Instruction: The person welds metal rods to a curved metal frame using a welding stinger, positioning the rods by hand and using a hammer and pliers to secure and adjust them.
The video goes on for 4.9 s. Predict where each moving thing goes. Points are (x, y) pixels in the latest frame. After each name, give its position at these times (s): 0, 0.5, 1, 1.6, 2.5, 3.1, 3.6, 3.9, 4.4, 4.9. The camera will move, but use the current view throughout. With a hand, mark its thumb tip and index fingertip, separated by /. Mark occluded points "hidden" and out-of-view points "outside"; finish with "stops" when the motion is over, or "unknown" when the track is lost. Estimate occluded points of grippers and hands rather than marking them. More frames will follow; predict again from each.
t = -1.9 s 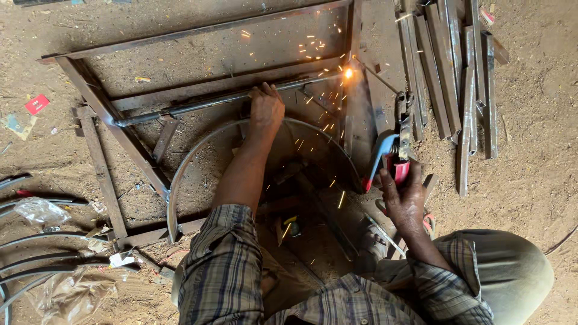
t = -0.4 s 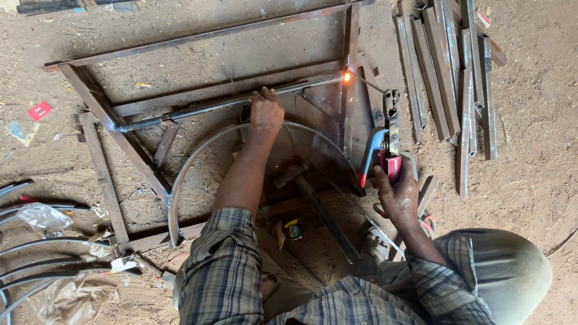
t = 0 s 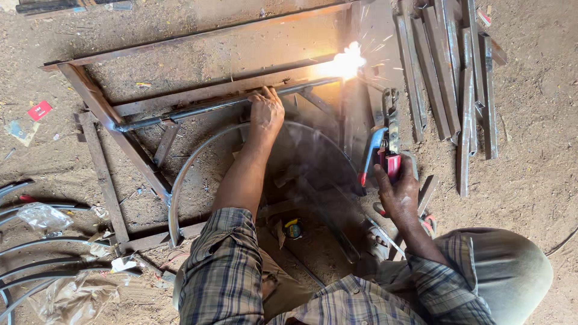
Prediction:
red and blue welding stinger with electrode: (391, 145) (393, 147) (392, 145) (394, 148) (391, 151) (404, 151) (390, 150) (370, 143) (354, 148) (349, 156)
left hand: (274, 107)/(271, 86) (271, 116)/(272, 87) (272, 110)/(272, 86) (275, 109)/(271, 88) (274, 107)/(271, 87) (274, 106)/(273, 87) (277, 110)/(270, 100) (267, 123)/(260, 115) (248, 141)/(239, 125) (244, 136)/(240, 133)
right hand: (377, 168)/(391, 159) (379, 169)/(393, 159) (377, 168)/(391, 159) (379, 171)/(393, 160) (377, 173)/(392, 163) (380, 174)/(394, 164) (372, 174)/(384, 161) (355, 172)/(365, 157) (345, 176)/(353, 167) (341, 178)/(348, 170)

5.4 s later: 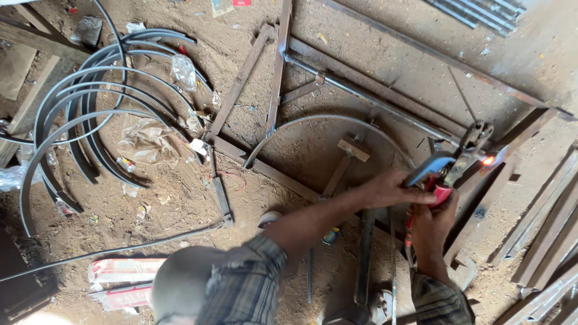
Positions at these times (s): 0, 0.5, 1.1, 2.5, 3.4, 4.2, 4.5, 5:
red and blue welding stinger with electrode: (452, 173) (474, 199) outside (467, 284) (469, 287) (480, 289) (452, 274) (491, 272)
left hand: (426, 194)/(432, 185) (444, 218)/(441, 221) outside (474, 316)/(460, 293) (474, 320)/(461, 295) (477, 321)/(454, 285) (467, 311)/(459, 303) (495, 308)/(481, 289)
right hand: (421, 191)/(434, 187) (437, 214)/(442, 211) outside (451, 300)/(455, 299) (451, 305)/(453, 300) (446, 299)/(448, 293) (447, 298)/(450, 295) (452, 294)/(458, 296)

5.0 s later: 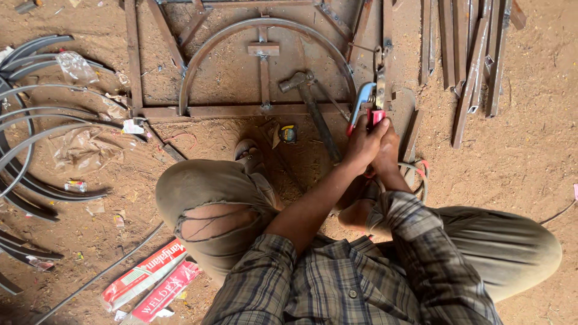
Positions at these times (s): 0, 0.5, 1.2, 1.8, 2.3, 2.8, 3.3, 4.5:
red and blue welding stinger with electrode: (377, 99) (381, 103) (377, 113) stops
left hand: (387, 121)/(379, 118) (391, 126)/(378, 121) (385, 134)/(373, 130) (383, 141)/(371, 133) (383, 140)/(374, 132) (384, 143)/(371, 129) (382, 142)/(367, 131) (382, 140)/(371, 134)
right hand: (365, 138)/(371, 137) (369, 134)/(372, 134) (369, 138)/(374, 133) (362, 139)/(375, 124) (367, 141)/(371, 138) stops

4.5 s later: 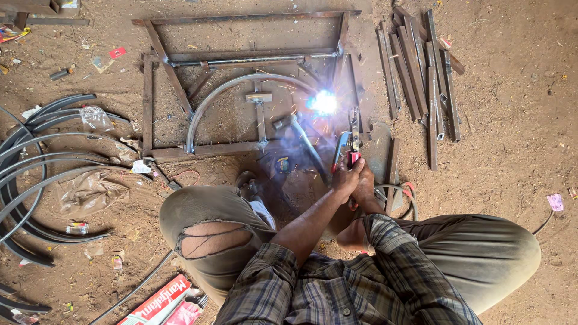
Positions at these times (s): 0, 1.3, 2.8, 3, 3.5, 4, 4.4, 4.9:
left hand: (362, 160)/(354, 159) (363, 162)/(354, 163) (364, 166)/(352, 160) (363, 164)/(351, 160) (362, 163)/(355, 161) (364, 166)/(354, 173) (363, 167)/(352, 162) (362, 167)/(356, 167)
right hand: (347, 170)/(355, 164) (358, 163)/(353, 165) (351, 170)/(354, 166) (357, 168)/(354, 170) (349, 173)/(355, 168) (354, 170)/(355, 167) (353, 172)/(355, 169) (357, 168)/(353, 169)

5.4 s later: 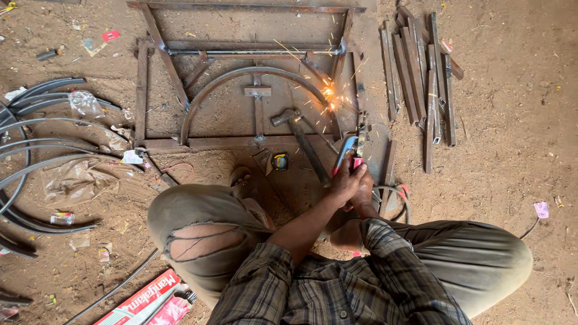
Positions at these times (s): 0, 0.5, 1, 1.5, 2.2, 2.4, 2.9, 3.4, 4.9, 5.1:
right hand: (357, 167)/(355, 167) (350, 171)/(354, 169) (348, 173)/(354, 172) (354, 169)/(352, 167) (352, 173)/(353, 170) (357, 169)/(352, 167) (354, 170)/(355, 167) (360, 169)/(353, 167) (350, 174)/(350, 174) (348, 177)/(353, 178)

